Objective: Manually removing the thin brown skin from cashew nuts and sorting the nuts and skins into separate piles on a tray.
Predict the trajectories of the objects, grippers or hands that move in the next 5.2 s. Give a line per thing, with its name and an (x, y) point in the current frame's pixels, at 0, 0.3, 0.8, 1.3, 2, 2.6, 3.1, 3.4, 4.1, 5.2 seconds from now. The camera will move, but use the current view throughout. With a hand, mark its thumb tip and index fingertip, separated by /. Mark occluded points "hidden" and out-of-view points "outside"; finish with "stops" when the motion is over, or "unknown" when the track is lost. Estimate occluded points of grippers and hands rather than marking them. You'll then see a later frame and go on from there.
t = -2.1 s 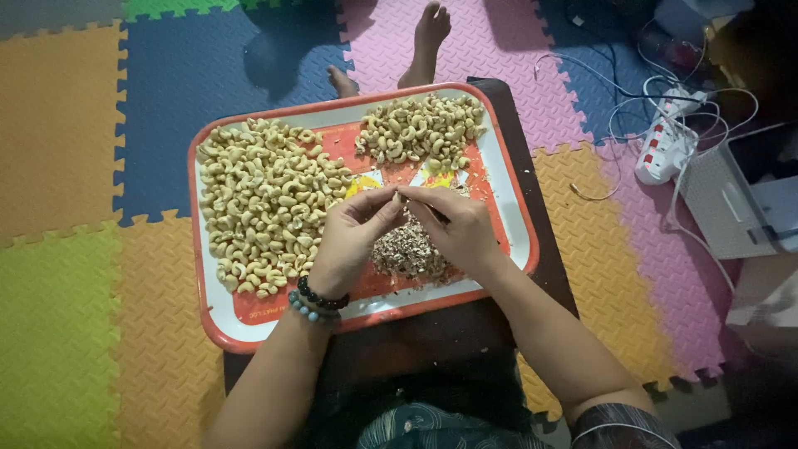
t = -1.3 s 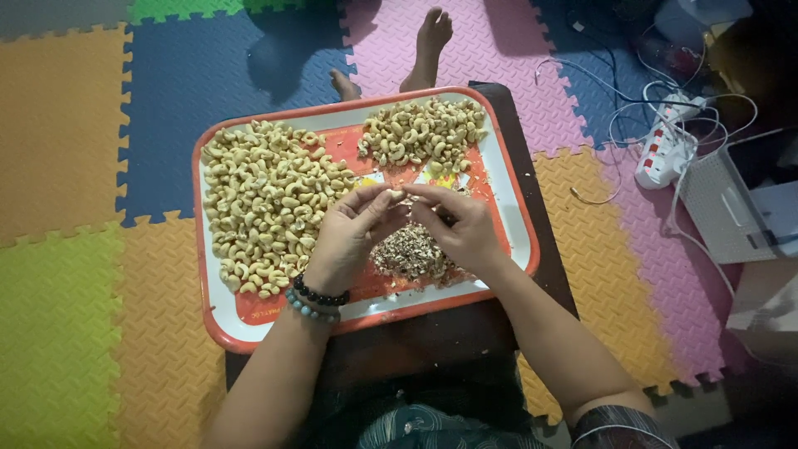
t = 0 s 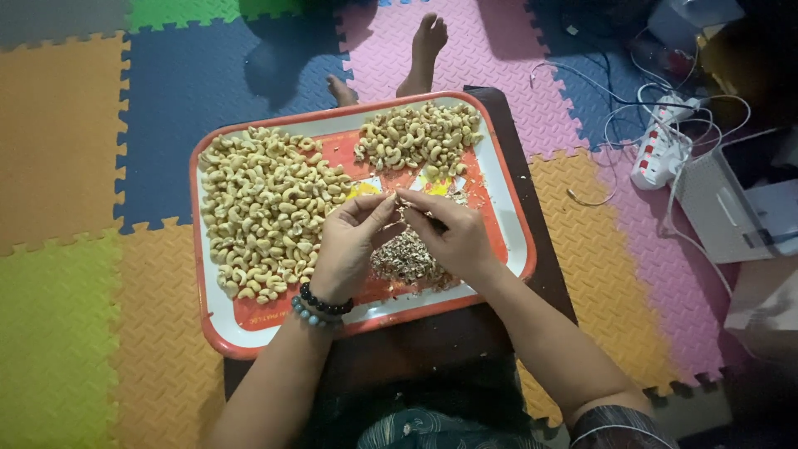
small thin peeling knife: (431, 218) (437, 214) (437, 214) (437, 211) (433, 219) (446, 205) (506, 191) (512, 193) hidden (428, 223)
left hand: (390, 200)/(389, 200) (397, 203)/(396, 204) (395, 203)/(392, 205) (394, 203)/(391, 205) (393, 204)/(387, 194) (345, 188)/(347, 174) (363, 200)/(358, 177) (375, 205)/(375, 183) (381, 204)/(376, 192) (380, 205)/(377, 194)
right hand: (408, 211)/(400, 190) (419, 202)/(408, 187) (417, 198)/(407, 184) (419, 197)/(407, 184) (409, 209)/(398, 193) (422, 201)/(417, 176) (436, 171)/(426, 163) (437, 168)/(436, 163) (417, 198)/(402, 174) (405, 220)/(393, 199)

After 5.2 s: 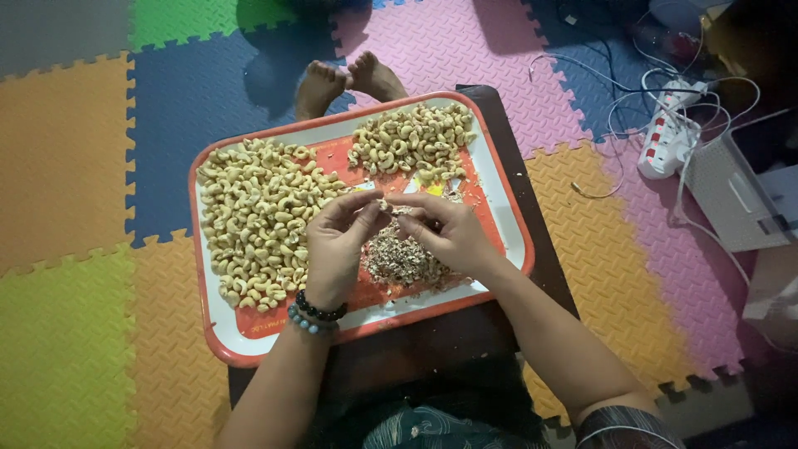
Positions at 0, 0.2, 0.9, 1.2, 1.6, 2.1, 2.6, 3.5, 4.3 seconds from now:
small thin peeling knife: (426, 221) (427, 219) (491, 239) (493, 236) (428, 222) (430, 220) (430, 221) hidden (519, 227)
left hand: (378, 206)/(375, 195) (378, 205)/(379, 195) (385, 216)/(386, 196) (384, 215)/(386, 197) (388, 216)/(387, 194) (390, 217)/(388, 197) (389, 221)/(389, 200) (385, 214)/(384, 198) (388, 211)/(385, 188)
right hand: (404, 220)/(391, 199) (405, 216)/(391, 198) (399, 218)/(389, 200) (400, 216)/(390, 203) (398, 222)/(389, 197) (402, 222)/(392, 197) (399, 227)/(391, 199) (446, 171)/(448, 164) (434, 187)/(432, 181)

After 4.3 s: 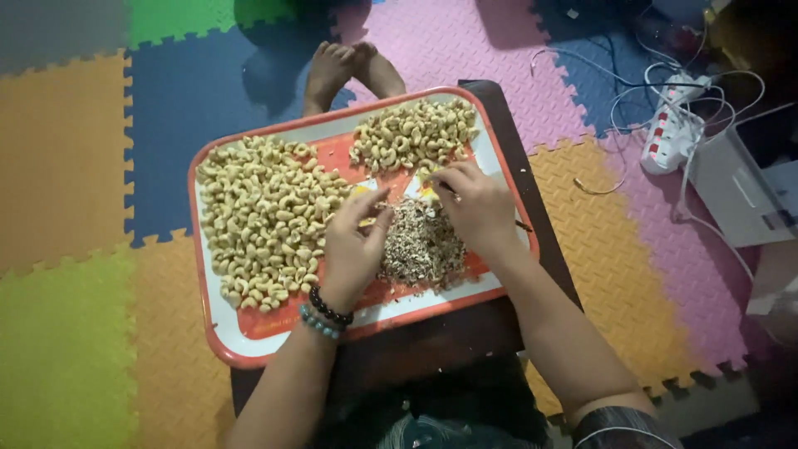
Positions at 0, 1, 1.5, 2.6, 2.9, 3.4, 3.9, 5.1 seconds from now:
small thin peeling knife: (522, 226) hidden hidden (497, 238) (440, 217) stops
left hand: (390, 210)/(387, 187) (394, 210)/(391, 194) (382, 207)/(384, 191) (386, 209)/(386, 187) (383, 205)/(388, 197) (388, 209)/(389, 205) stops
right hand: (436, 185)/(434, 179) (417, 203)/(411, 175) (408, 220)/(396, 193) (408, 212)/(393, 201) (416, 212)/(404, 192) stops

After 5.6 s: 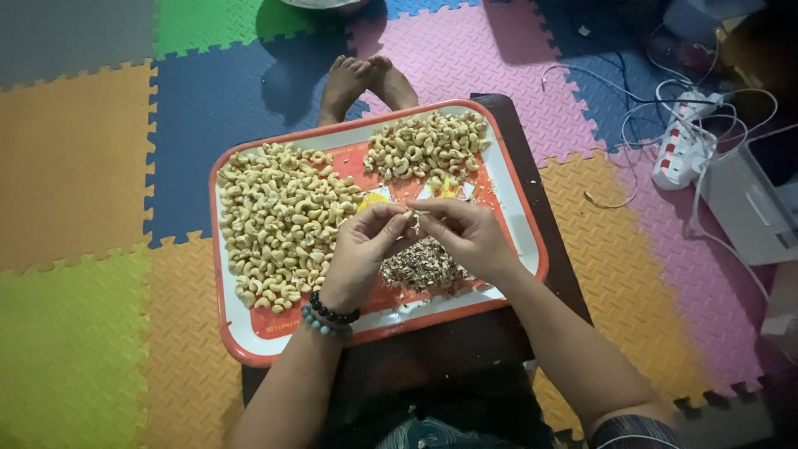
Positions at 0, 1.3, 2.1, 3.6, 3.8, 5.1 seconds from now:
left hand: (404, 215)/(407, 212) (400, 210)/(401, 212) (401, 212)/(404, 211) (334, 187)/(326, 192) (369, 194)/(358, 188) (392, 208)/(396, 202)
right hand: (425, 221)/(413, 207) (416, 213)/(407, 202) (424, 212)/(414, 201) (462, 175)/(464, 165) (461, 182)/(466, 169) (415, 219)/(405, 204)

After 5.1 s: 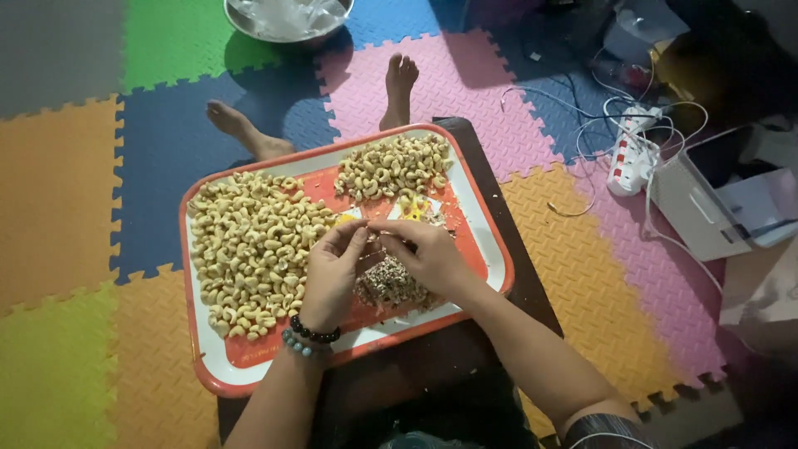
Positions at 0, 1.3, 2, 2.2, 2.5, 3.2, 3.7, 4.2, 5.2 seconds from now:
small thin peeling knife: (405, 242) (410, 241) (411, 244) (413, 244) (474, 253) (470, 263) (472, 262) (412, 245) (411, 243)

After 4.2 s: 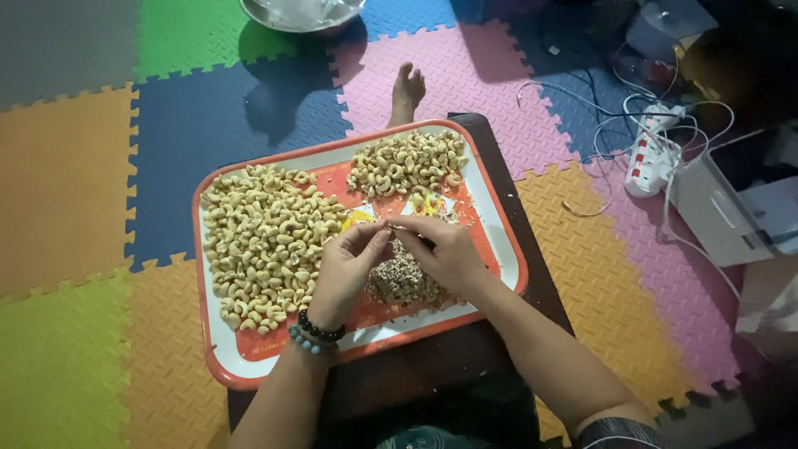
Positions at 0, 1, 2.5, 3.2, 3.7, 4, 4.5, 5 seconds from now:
small thin peeling knife: (424, 241) (423, 239) (422, 243) (422, 244) (420, 239) (422, 241) (487, 253) (421, 233)
left hand: (386, 234)/(388, 226) (381, 231)/(385, 217) (384, 236)/(383, 221) (385, 236)/(382, 218) (384, 235)/(383, 218) (385, 235)/(384, 222) (385, 228)/(388, 227) (376, 221)/(373, 216)

